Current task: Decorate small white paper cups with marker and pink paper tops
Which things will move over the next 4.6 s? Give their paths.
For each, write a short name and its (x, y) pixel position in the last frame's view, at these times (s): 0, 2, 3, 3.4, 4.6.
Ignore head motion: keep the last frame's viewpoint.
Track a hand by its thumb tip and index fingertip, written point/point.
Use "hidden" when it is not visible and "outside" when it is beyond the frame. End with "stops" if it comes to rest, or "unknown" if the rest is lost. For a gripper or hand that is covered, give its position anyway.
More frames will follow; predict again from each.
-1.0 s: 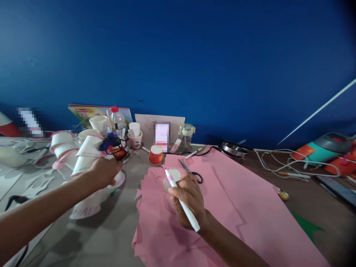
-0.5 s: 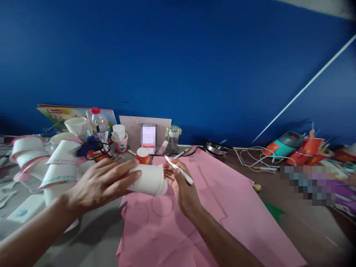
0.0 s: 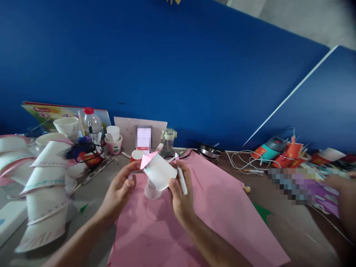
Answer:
white marker with pink tip: (181, 177) (154, 183) stops
white paper cup with pink cone top: (159, 171) hidden (123, 168) stops
right hand: (172, 178)/(176, 163) (144, 182)/(140, 179) stops

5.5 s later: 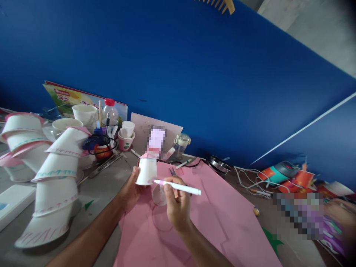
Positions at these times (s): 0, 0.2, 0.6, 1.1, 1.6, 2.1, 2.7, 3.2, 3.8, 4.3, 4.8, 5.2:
white marker with pink tip: (178, 187) (177, 188) (177, 188) (177, 189) (173, 190) (166, 194) (173, 194) stops
right hand: (167, 183)/(163, 184) (166, 185)/(162, 184) (167, 185)/(162, 184) (166, 185)/(163, 186) (166, 183)/(164, 173) (160, 190)/(159, 175) (167, 190)/(160, 178) (163, 189)/(158, 184) stops

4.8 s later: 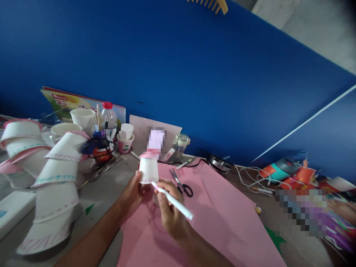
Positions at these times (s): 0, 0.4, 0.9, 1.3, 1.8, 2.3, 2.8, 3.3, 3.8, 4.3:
white marker with pink tip: (172, 200) (174, 199) (174, 198) (176, 197) (175, 198) (177, 198) (183, 195) (175, 197) (175, 198) (172, 198)
right hand: (161, 194)/(155, 187) (163, 192)/(156, 187) (163, 192)/(157, 188) (165, 190)/(160, 185) (165, 190)/(159, 187) (166, 190)/(160, 189) (173, 186)/(168, 177) (167, 187)/(161, 177) (166, 191)/(160, 179) (164, 191)/(157, 186)

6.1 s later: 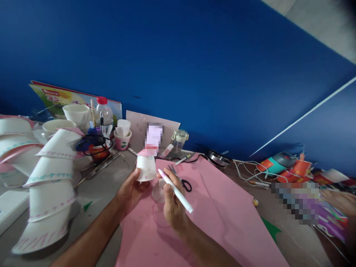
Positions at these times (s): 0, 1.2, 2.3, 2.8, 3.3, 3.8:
white marker with pink tip: (176, 191) (170, 197) (168, 198) (172, 194) stops
right hand: (168, 185)/(164, 172) (159, 191)/(153, 185) (159, 191)/(152, 184) (162, 188)/(156, 181) stops

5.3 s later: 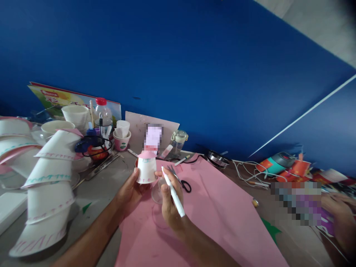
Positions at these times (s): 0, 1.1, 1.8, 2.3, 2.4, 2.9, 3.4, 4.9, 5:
white marker with pink tip: (174, 192) (170, 197) (169, 197) (169, 198) (169, 197) (170, 197) (178, 196) (171, 188) (171, 188)
white paper cup with pink cone top: (147, 168) (145, 167) (146, 168) (145, 167) (145, 168) (145, 167) (146, 167) (154, 171) (154, 171)
left hand: (140, 167)/(148, 166) (142, 169)/(144, 168) (142, 170)/(145, 160) (143, 170)/(145, 160) (143, 170)/(145, 160) (143, 169)/(145, 161) (141, 169)/(143, 168) (148, 175)/(151, 162) (148, 174)/(152, 162)
right hand: (166, 185)/(163, 170) (159, 189)/(153, 184) (160, 189)/(153, 184) (159, 189)/(152, 185) (159, 190)/(152, 185) (160, 190)/(153, 185) (168, 185)/(162, 176) (159, 180)/(163, 165) (159, 180)/(164, 165)

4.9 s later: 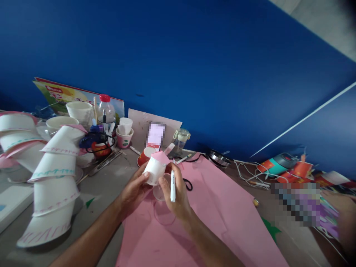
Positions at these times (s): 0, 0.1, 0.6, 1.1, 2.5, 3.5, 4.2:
white marker with pink tip: (173, 185) (173, 186) (176, 181) (176, 182) (175, 187) (178, 191) (176, 192)
white paper cup with pink cone top: (156, 168) (156, 168) (158, 169) (159, 169) (152, 164) stops
left hand: (150, 172)/(154, 160) (150, 172)/(154, 160) (150, 171)/(156, 165) (153, 174)/(157, 161) (146, 166)/(151, 166) stops
right hand: (161, 177)/(165, 163) (161, 177)/(166, 163) (166, 174)/(170, 161) (164, 174)/(168, 162) (169, 180)/(164, 167) (167, 180)/(160, 179) (165, 182)/(159, 181)

